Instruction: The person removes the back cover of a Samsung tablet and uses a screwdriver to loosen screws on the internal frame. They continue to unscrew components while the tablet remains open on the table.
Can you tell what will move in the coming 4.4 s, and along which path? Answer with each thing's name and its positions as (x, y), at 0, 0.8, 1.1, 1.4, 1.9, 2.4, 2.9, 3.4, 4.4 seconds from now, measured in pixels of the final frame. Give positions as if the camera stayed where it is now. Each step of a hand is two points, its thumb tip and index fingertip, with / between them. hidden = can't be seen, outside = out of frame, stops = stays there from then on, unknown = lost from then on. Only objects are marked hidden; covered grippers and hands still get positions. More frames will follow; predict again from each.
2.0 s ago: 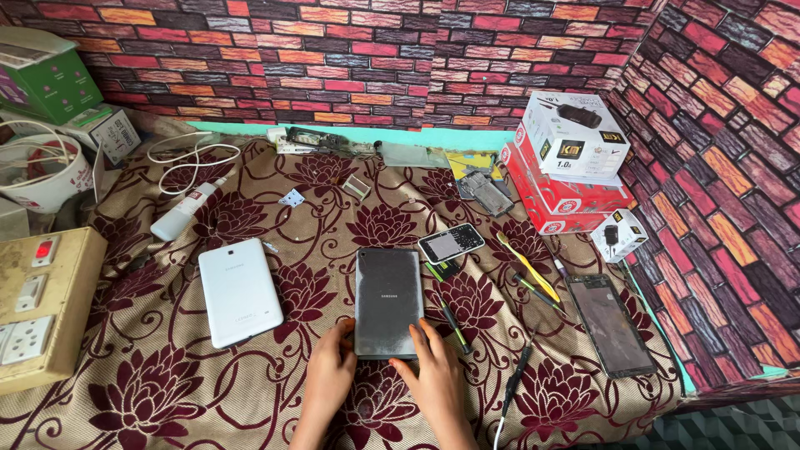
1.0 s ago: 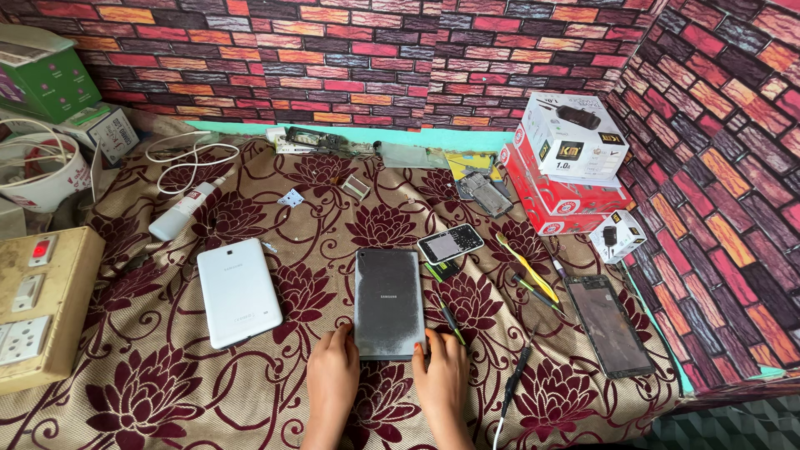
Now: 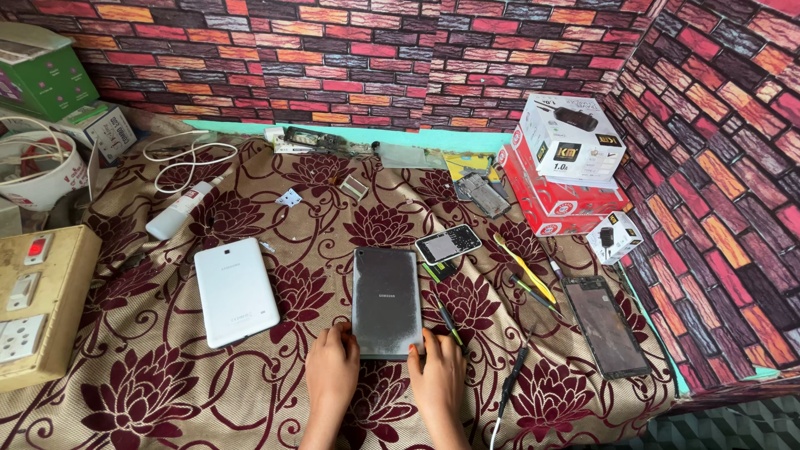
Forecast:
dark grey tablet back cover: (386, 302) (386, 302) (386, 302) (386, 302) (388, 302) (392, 300) (400, 286) (425, 287) (453, 285)
left hand: (348, 336)/(343, 329) (351, 339)/(342, 326) (352, 340)/(342, 326) (356, 341)/(345, 327) (354, 334)/(349, 324) (349, 344)/(346, 328) (353, 330)/(348, 324) (364, 337)/(351, 320) (369, 337)/(356, 320)
right hand: (415, 349)/(428, 333) (409, 349)/(426, 326) (390, 356)/(414, 327) (373, 371)/(399, 325) (374, 354)/(385, 317) (379, 358)/(397, 324) (403, 343)/(412, 311) (431, 340)/(436, 313) (455, 341)/(460, 328)

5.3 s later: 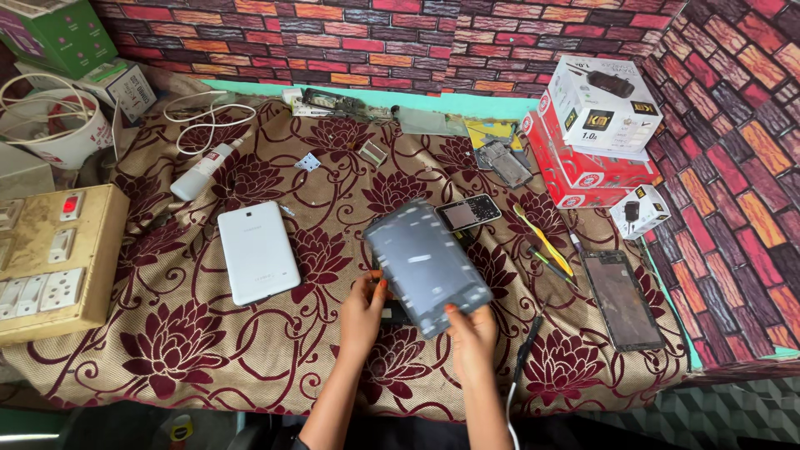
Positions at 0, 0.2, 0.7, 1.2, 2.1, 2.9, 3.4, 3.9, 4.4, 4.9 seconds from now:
dark grey tablet back cover: (428, 267) (497, 252) (540, 246) (527, 239) stops
green and black screwdriver: (464, 291) (464, 291) (464, 291) (464, 291) hidden (459, 290) (470, 282) (486, 228) (459, 212) (455, 216)
left hand: (383, 287)/(380, 277) (386, 291)/(380, 279) (384, 297)/(379, 282) (378, 299)/(372, 285) (376, 300)/(365, 281) (383, 303)/(366, 280) (385, 303)/(369, 281) (385, 302)/(370, 281) (387, 306)/(374, 285) (387, 308)/(375, 288)
right hand: (450, 307)/(457, 291) (499, 294)/(529, 284) (539, 280)/(584, 273) (521, 276)/(564, 271) (434, 288)/(440, 282) (461, 304)/(471, 302) (465, 287)/(469, 278) (475, 224)/(498, 214) (458, 213)/(468, 205) (459, 216)/(468, 208)

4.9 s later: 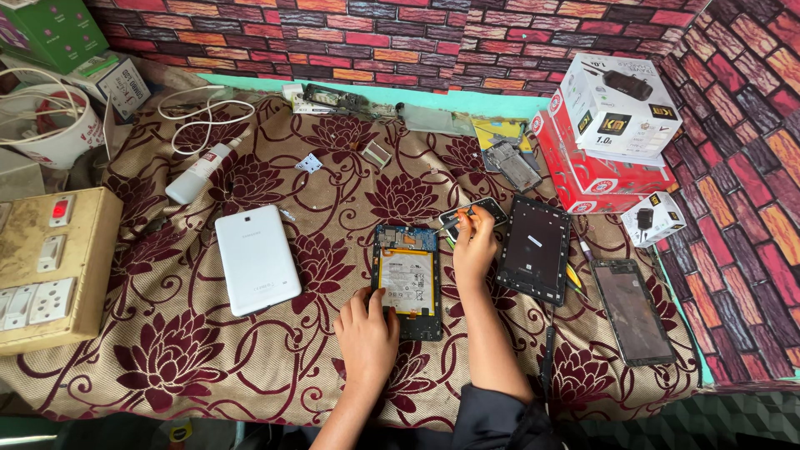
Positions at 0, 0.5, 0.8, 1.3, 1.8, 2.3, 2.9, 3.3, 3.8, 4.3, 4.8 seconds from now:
right hand: (463, 216)/(473, 208) (446, 220)/(455, 200) (441, 218)/(453, 200) (438, 221)/(453, 198) (436, 220)/(460, 196) (441, 220)/(458, 194) (443, 217)/(455, 191) (441, 216)/(453, 188) (435, 219)/(456, 196) (433, 220)/(453, 197) (437, 216)/(461, 196)

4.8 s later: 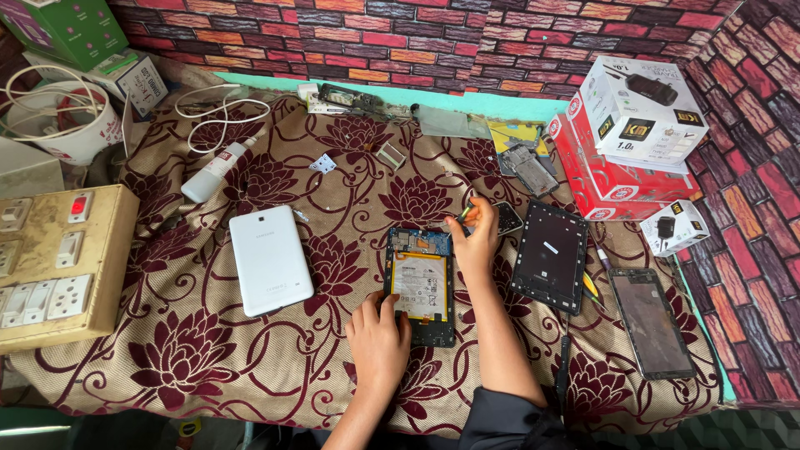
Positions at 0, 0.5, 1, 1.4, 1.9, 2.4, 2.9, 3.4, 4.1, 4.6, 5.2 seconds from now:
green and black screwdriver: (465, 212) (466, 213) (465, 210) (460, 208) (464, 211) (484, 210) (485, 208) (484, 212) (463, 219) (448, 218) (441, 217)
right hand: (448, 219)/(474, 198) (451, 219)/(474, 197) (448, 221)/(470, 195) (446, 220)/(467, 193) (455, 218)/(481, 189) (471, 216)/(508, 191) (471, 207)/(500, 196) (474, 210)/(491, 202) (454, 219)/(479, 206) (442, 222)/(462, 205) (436, 220)/(453, 203)

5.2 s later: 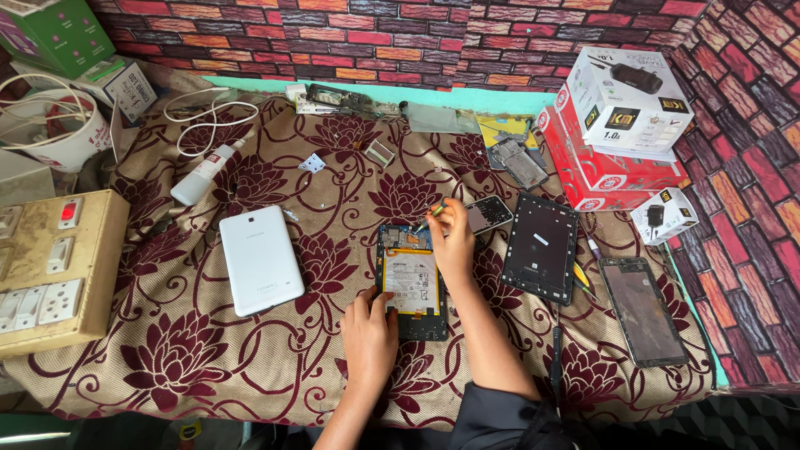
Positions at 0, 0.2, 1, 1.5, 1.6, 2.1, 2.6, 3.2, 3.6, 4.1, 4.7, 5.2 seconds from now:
green and black screwdriver: (435, 214) (433, 211) (428, 209) (428, 209) (429, 209) (429, 209) (428, 207) (428, 206) (421, 209) stops
right hand: (430, 217)/(446, 200) (420, 218)/(443, 199) (416, 218)/(437, 195) (415, 221)/(435, 195) (418, 218)/(438, 194) (414, 220)/(438, 193) (423, 217)/(434, 192) (417, 216)/(437, 190) (418, 219)/(425, 192) (418, 215)/(430, 191) (420, 216)/(430, 186) (414, 215)/(422, 188)

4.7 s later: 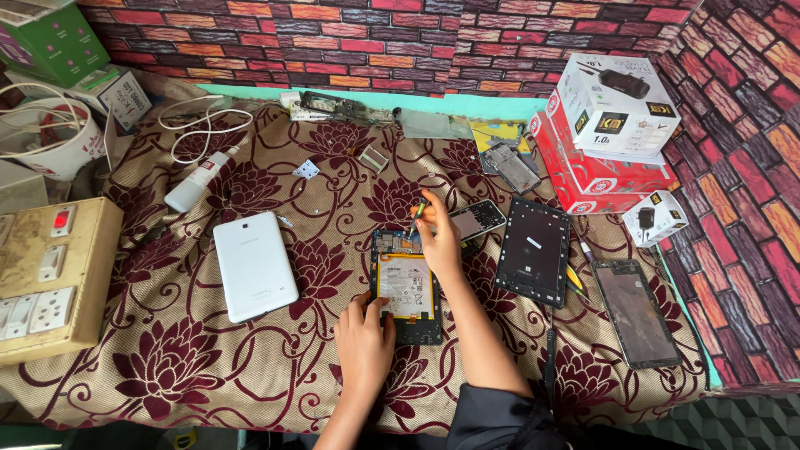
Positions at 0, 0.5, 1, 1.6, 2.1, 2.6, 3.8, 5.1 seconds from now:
green and black screwdriver: (419, 211) (414, 210) (416, 211) (419, 210) (421, 212) (420, 211) (438, 209) (455, 204)
right hand: (415, 221)/(424, 191) (409, 220)/(417, 193) (415, 221)/(420, 194) (409, 222)/(426, 194) (411, 219)/(427, 195) (412, 221)/(425, 194) (428, 215)/(455, 188) (445, 207)/(470, 194)

